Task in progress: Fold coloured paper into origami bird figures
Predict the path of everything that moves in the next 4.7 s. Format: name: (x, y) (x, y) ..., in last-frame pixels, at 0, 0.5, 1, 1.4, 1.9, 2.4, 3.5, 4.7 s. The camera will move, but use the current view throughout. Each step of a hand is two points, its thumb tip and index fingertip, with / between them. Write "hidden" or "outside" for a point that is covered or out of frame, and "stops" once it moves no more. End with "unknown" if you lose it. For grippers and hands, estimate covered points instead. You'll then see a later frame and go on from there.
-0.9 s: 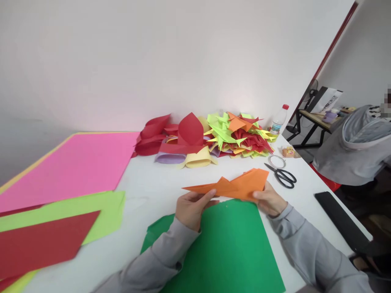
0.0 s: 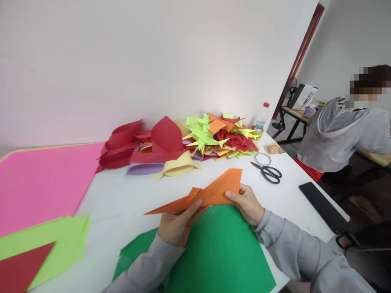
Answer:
folded orange paper: (205, 195) (210, 202) (211, 203) (211, 207) (210, 205) (209, 207) (217, 226) (228, 250)
left hand: (202, 201)/(195, 194) (208, 206)/(200, 197) (211, 205)/(202, 196) (201, 200)/(199, 192) (201, 199)/(199, 192) (210, 205)/(199, 196) (220, 220)/(214, 227) (202, 201)/(196, 224)
right hand: (225, 194)/(221, 188) (232, 187)/(231, 184) (232, 187)/(231, 188) (230, 189)/(231, 190) (230, 188)/(230, 189) (229, 188)/(229, 190) (213, 216)/(220, 221) (212, 226)/(226, 227)

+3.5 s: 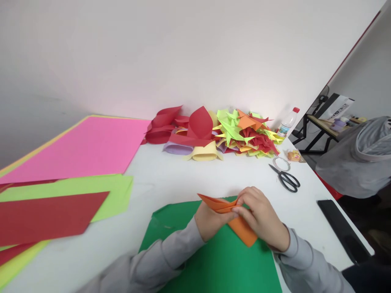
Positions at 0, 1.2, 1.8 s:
folded orange paper: (235, 216) (245, 242) (242, 240)
left hand: (238, 212)/(232, 217) (227, 189)/(218, 209) (223, 182)/(212, 206)
right hand: (234, 206)/(239, 212) (234, 215)/(244, 220) (232, 215)/(242, 219)

